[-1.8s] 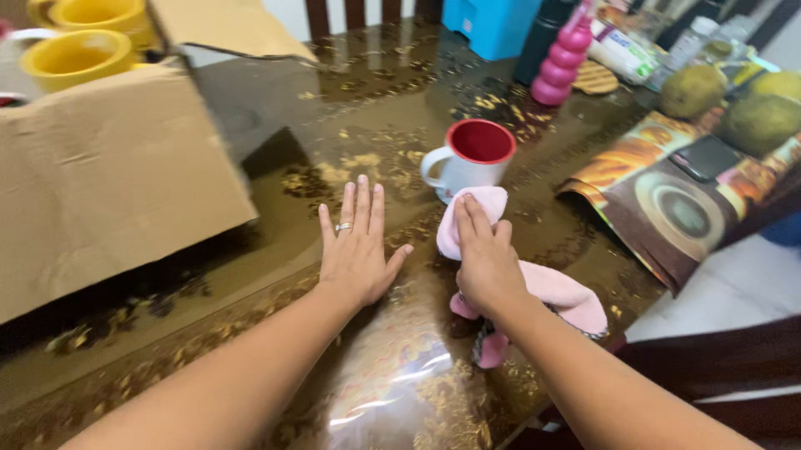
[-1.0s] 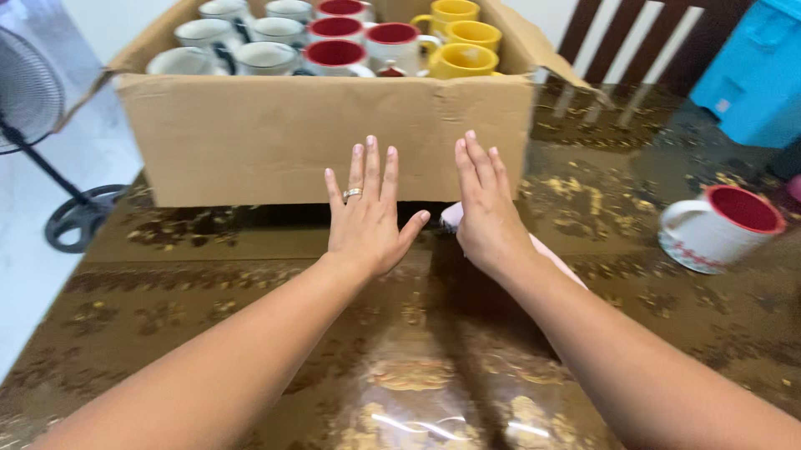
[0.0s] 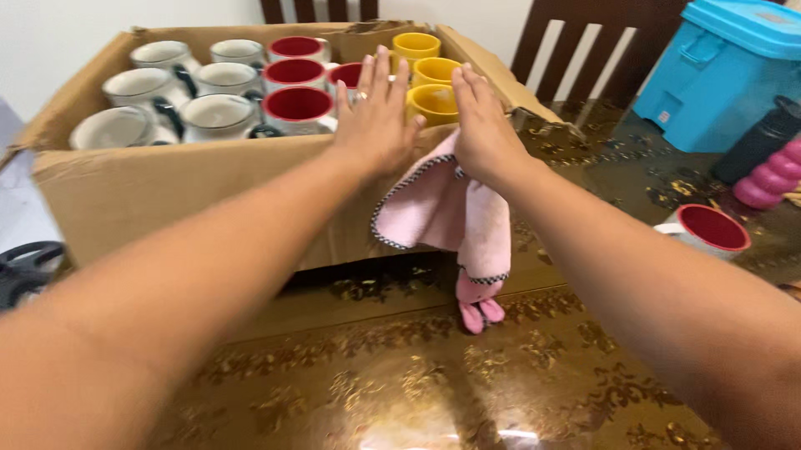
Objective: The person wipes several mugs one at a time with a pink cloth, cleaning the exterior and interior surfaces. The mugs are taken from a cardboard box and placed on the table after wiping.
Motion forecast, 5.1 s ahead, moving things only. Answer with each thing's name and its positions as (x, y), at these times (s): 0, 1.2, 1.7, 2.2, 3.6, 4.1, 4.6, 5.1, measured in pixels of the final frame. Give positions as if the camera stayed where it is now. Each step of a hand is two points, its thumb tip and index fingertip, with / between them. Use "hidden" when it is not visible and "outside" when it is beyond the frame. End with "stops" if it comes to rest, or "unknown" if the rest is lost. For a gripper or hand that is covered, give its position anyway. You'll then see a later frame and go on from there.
pink cloth with checkered trim: (448, 219) (457, 196) (474, 167) (511, 139) (513, 336) (604, 336) (489, 397) (474, 402)
yellow mug with bee print: (433, 106) (435, 100) (448, 70) (487, 75) (461, 324) (453, 391) (443, 422) (444, 421)
left hand: (418, 120)/(399, 59) (435, 122)/(429, 112) (449, 91)/(439, 75) (502, 71)/(484, 55) (458, 348)/(442, 322) (440, 419)/(430, 392) (427, 435)/(436, 398) outside
right hand: (476, 125)/(458, 71) (461, 117)/(442, 107) (483, 78)/(464, 60) (564, 33)/(553, 33) (535, 261)/(515, 265) (631, 247)/(598, 263) (470, 357)/(470, 332) (442, 399)/(430, 365)

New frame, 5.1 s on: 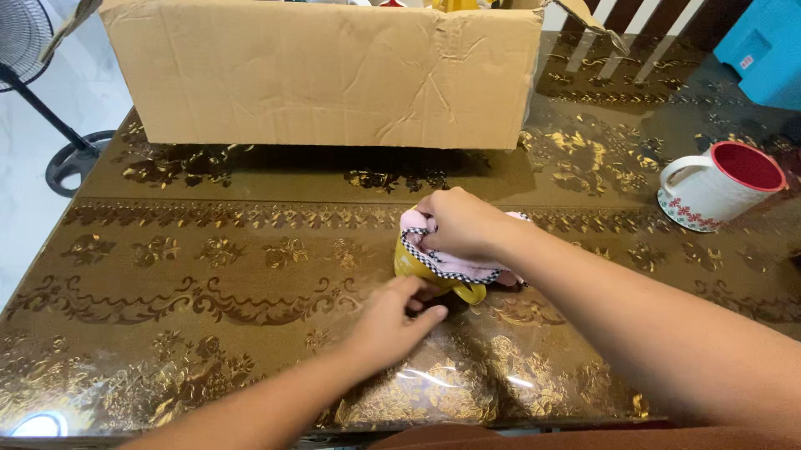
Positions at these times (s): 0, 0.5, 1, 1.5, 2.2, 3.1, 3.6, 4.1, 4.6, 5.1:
pink cloth with checkered trim: (453, 256) (458, 252) (442, 263) (432, 234) (405, 174) (456, 227) (456, 243) (468, 185) (422, 226) (442, 211)
yellow mug with bee print: (423, 265) (423, 262) (407, 264) (388, 236) (343, 173) (376, 176) (360, 185) (390, 171) (393, 180) (398, 169)
left hand: (441, 310)/(430, 294) (479, 298)/(471, 292) (461, 304)/(441, 296) (369, 209)/(370, 232) (341, 101)/(329, 128) (378, 97)/(357, 118) (354, 106)/(345, 127) (338, 116)/(345, 155) (355, 144)/(397, 157) (361, 146)/(382, 173)
right hand: (424, 246)/(419, 223) (426, 242)/(423, 222) (409, 234)/(412, 220) (409, 184)/(407, 184) (400, 135)/(387, 117) (395, 201)/(368, 187) (394, 189)/(386, 183) (490, 95)/(469, 95) (398, 191)/(383, 142) (429, 146)/(440, 130)

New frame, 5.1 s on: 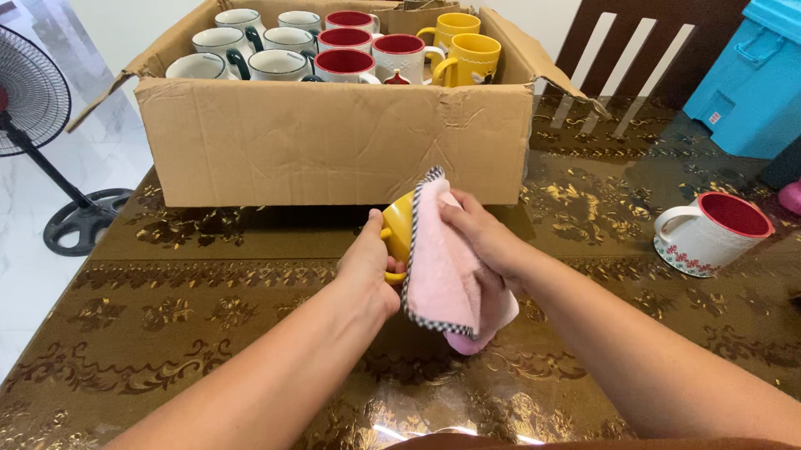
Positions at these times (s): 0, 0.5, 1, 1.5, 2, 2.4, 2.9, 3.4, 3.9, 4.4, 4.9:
pink cloth with checkered trim: (451, 265) (430, 275) (449, 269) (419, 262) (447, 257) (421, 262) (435, 262) (417, 273) (439, 271) (456, 282) (448, 276)
yellow mug with bee print: (408, 228) (407, 233) (407, 238) (406, 234) (404, 229) (400, 229) (395, 229) (394, 232) (392, 235) (412, 221) (426, 207)
left hand: (375, 207)/(393, 231) (390, 200)/(418, 205) (388, 210)/(403, 237) (390, 190)/(415, 199) (387, 197)/(403, 228) (380, 197)/(403, 213) (384, 189)/(395, 214) (374, 204)/(388, 220) (363, 208)/(381, 232) (352, 202)/(365, 220) (389, 210)/(376, 204)
right hand: (438, 207)/(445, 191) (406, 246)/(417, 179) (443, 196)/(444, 190) (403, 236)/(414, 172) (443, 181)/(450, 172) (402, 234)/(416, 170) (448, 176)/(418, 197) (404, 249)/(418, 192) (444, 174)/(423, 201) (462, 197)/(416, 220) (476, 199)/(424, 212)

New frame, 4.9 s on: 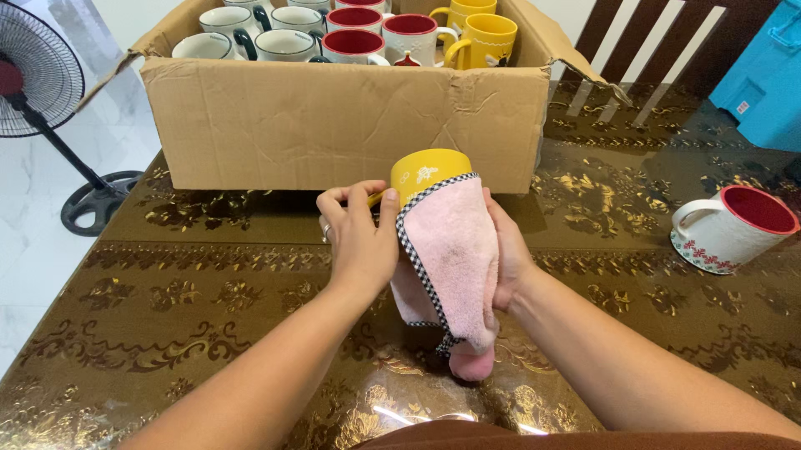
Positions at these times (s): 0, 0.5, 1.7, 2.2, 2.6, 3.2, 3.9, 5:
pink cloth with checkered trim: (451, 265) (451, 267) (423, 264) (429, 255) (465, 288) (475, 276) (513, 221) (465, 255)
yellow mug with bee print: (431, 194) (418, 201) (396, 194) (396, 191) (415, 193) (422, 206) (376, 218) (403, 217)
left hand: (392, 196)/(380, 190) (434, 214)/(391, 190) (397, 193)/(403, 203) (393, 192)/(409, 200) (364, 173)/(427, 174) (402, 177)/(399, 186) (383, 202)/(356, 207) (420, 201)/(388, 205)
right hand: (482, 187)/(429, 199) (474, 199)/(444, 203) (430, 179)/(442, 150) (445, 160)/(433, 161) (440, 193)/(414, 207) (474, 204)/(470, 193) (525, 166)/(560, 119) (433, 184)/(441, 159)

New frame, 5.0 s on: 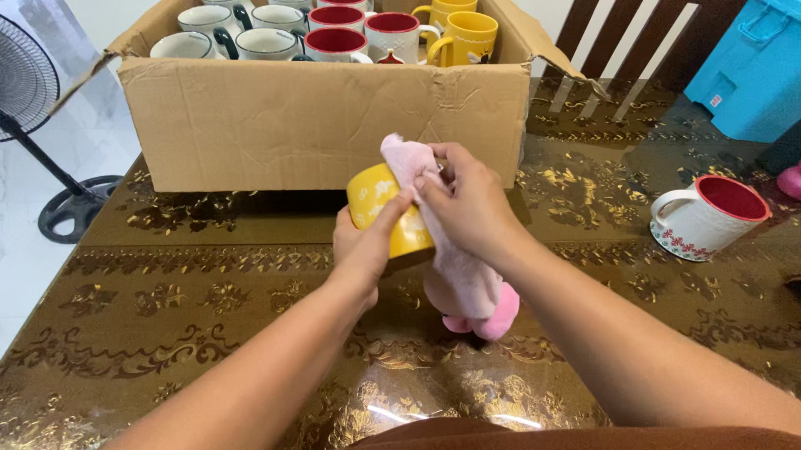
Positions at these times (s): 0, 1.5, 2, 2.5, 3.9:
pink cloth with checkered trim: (453, 250) (457, 286) (459, 250) (486, 252) (444, 227)
yellow mug with bee print: (390, 215) (409, 204) (409, 207) (406, 195) (408, 229)
left hand: (408, 198)/(376, 203) (423, 192)/(398, 198) (429, 196)/(401, 201) (400, 176)/(389, 184) (390, 194)/(429, 212)
right hand: (420, 180)/(427, 156) (446, 217)/(455, 200) (439, 172)/(448, 162) (520, 181)/(508, 178) (432, 174)/(427, 171)

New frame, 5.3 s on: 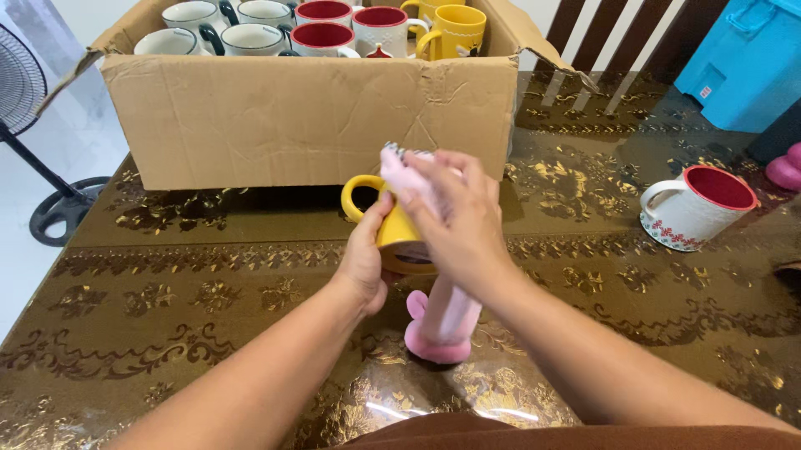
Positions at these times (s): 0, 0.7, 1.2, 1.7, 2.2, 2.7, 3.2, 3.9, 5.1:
pink cloth with checkered trim: (441, 256) (438, 257) (433, 252) (451, 261) (443, 278) (446, 257) (444, 250) (419, 233) (399, 228)
yellow mug with bee print: (407, 228) (401, 226) (396, 212) (415, 202) (431, 201) (411, 201) (405, 212) (406, 195) (382, 196)
left hand: (384, 197)/(415, 204) (381, 201)/(409, 200) (376, 200)/(401, 196) (376, 193)/(406, 192) (397, 176)/(363, 165) (404, 175)/(395, 202) (382, 175)/(425, 190) (370, 183)/(404, 188) (362, 183)/(414, 172)
right hand: (410, 201)/(414, 162) (406, 203)/(415, 160) (394, 220)/(404, 172) (452, 153)/(430, 159) (485, 179)/(438, 185) (441, 165)/(447, 151) (406, 173)/(417, 128) (379, 211)/(390, 155) (386, 257)/(381, 194)

